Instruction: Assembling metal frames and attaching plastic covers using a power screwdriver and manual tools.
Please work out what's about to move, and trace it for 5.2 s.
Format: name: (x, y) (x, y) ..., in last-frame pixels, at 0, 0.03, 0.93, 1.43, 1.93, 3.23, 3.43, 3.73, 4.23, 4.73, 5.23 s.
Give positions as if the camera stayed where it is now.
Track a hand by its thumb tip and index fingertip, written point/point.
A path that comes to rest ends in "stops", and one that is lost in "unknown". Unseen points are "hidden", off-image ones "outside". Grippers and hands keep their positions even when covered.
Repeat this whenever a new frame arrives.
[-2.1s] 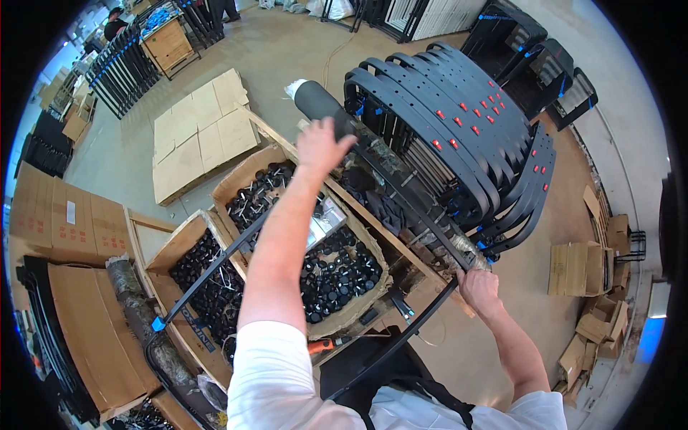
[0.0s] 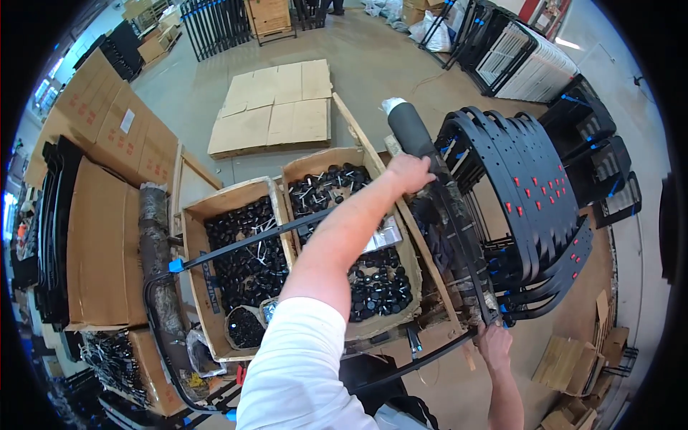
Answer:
black tubular metal frame with blue clips: (317, 216) (311, 218) (303, 221) (301, 221) (267, 235) (257, 242) stops
black plastic knob bolt: hidden hidden hidden (308, 187) (339, 291) (302, 388) (308, 391) (327, 389) (355, 384) (357, 379) (349, 378)
left hand: (422, 173)/(413, 163) (424, 173)/(412, 164) (301, 195)/(304, 193) (307, 199)/(307, 194) (349, 293)/(345, 287) (302, 390)/(300, 381) (309, 394)/(304, 383) (328, 395)/(324, 384) (346, 405)/(350, 395) (341, 399)/(347, 390) (349, 395)/(342, 382)
right hand: (480, 322)/(488, 334) (483, 324)/(490, 335) (483, 323)/(490, 333) (483, 323)/(489, 333) (350, 307)/(342, 283) (259, 218)/(273, 210) (276, 221)/(285, 216) (255, 216)/(269, 211) (278, 213)/(268, 210) (261, 214)/(271, 204) (264, 223)/(275, 209)

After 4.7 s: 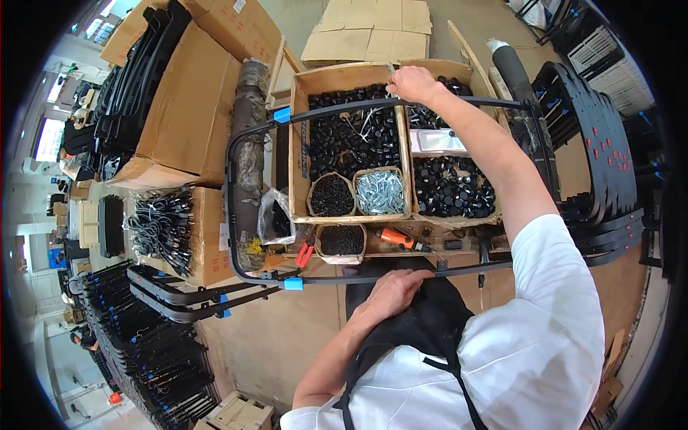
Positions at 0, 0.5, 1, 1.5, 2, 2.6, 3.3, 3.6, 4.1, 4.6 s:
left hand: (418, 284)/(427, 275) (425, 285)/(420, 270) (430, 283)/(435, 276) (421, 282)/(428, 265) (425, 281)/(426, 263) (423, 281)/(424, 269) (424, 283)/(427, 267) (425, 280)/(426, 264) (429, 283)/(429, 260) (427, 285)/(429, 267)
right hand: (389, 89)/(398, 85) (389, 98)/(400, 91) (389, 94)/(397, 88) (396, 91)/(403, 89) (394, 96)/(402, 89) (381, 102)/(397, 94) (389, 96)/(398, 89) (392, 95)/(399, 89) stops

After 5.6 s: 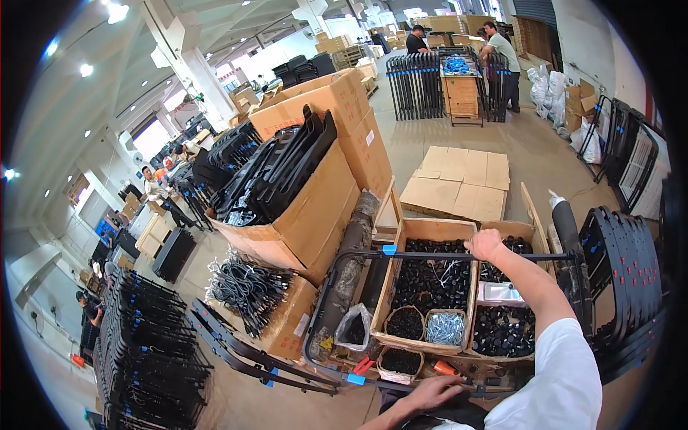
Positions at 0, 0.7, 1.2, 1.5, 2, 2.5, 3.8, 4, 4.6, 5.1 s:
left hand: (459, 389)/(461, 382) (330, 320)/(314, 317) stops
right hand: (468, 248)/(479, 244) (476, 251)/(484, 239) (479, 248)/(490, 241) (485, 255)/(495, 246) (506, 263)/(506, 250) (487, 252)/(495, 248) (490, 255)/(491, 242) (490, 250)/(499, 240) (481, 247)/(488, 236) (484, 253)/(493, 241)

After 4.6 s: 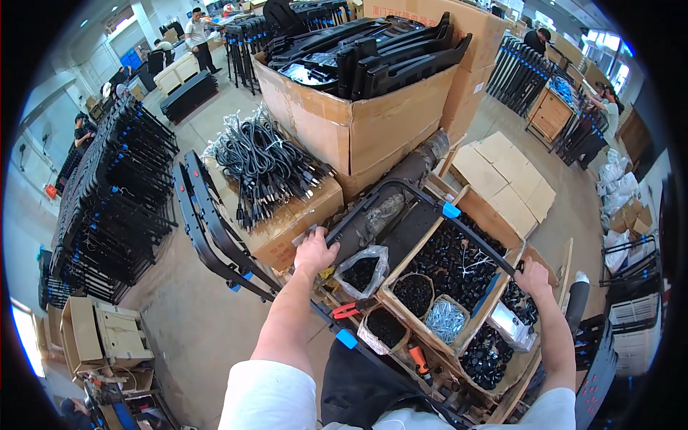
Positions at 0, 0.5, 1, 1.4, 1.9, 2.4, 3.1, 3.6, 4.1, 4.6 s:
right hand: (518, 268)/(528, 262) (520, 276)/(532, 272) (520, 266)/(530, 271) (521, 263)/(531, 271) (519, 283)/(531, 276) (524, 276)/(528, 270) (531, 276)/(532, 274) (524, 283)/(526, 279) (516, 275)/(527, 277) (519, 286)/(526, 279)

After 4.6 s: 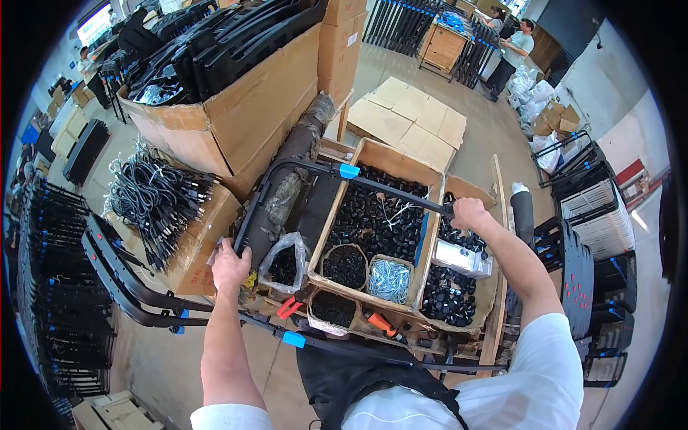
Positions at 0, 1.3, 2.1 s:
left hand: (248, 251)/(231, 242) (256, 252)/(237, 243) (247, 267)/(242, 246)
right hand: (455, 221)/(460, 211) (433, 354)/(441, 356) (410, 374)/(432, 372)

